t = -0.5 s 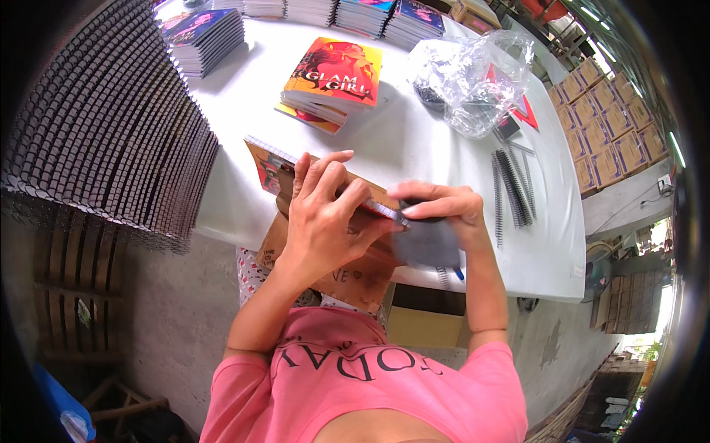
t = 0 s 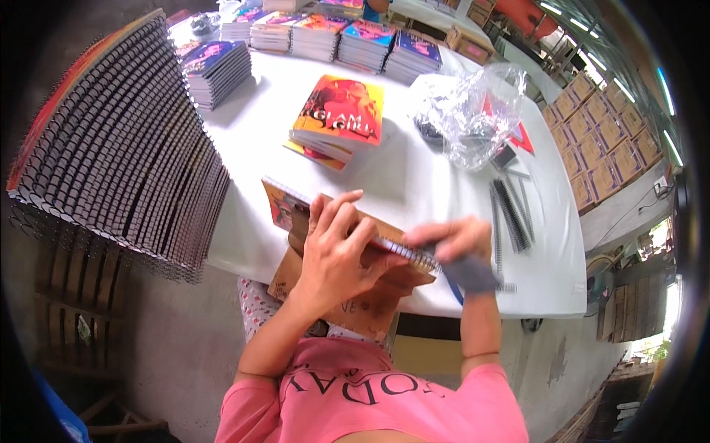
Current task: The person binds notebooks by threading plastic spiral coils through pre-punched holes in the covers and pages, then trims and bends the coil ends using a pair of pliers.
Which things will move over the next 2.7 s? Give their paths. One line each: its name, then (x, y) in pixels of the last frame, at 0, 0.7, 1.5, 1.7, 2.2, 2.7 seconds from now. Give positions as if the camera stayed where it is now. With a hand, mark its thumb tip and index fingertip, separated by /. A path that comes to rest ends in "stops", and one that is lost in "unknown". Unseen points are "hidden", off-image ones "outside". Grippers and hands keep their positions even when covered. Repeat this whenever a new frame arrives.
red and orange notebook: (302, 216) (360, 230) (360, 222) (364, 224) (360, 220) (348, 220)
black rubber pad: (468, 271) (398, 215) (372, 198) (361, 195) (358, 177) (454, 191)
black plastic spiral coil: (427, 261) (428, 251) (395, 224) (398, 229) (369, 218) (369, 210)
left hand: (393, 261)/(370, 233) (374, 238)/(338, 209) (360, 220)/(311, 187) (351, 213)/(298, 175) (342, 214)/(287, 168) (305, 164)/(292, 181)
right hand: (427, 250)/(413, 241) (413, 213)/(399, 205) (386, 191)/(362, 180) (375, 188)/(350, 176) (347, 180)/(315, 169) (456, 230)/(464, 204)

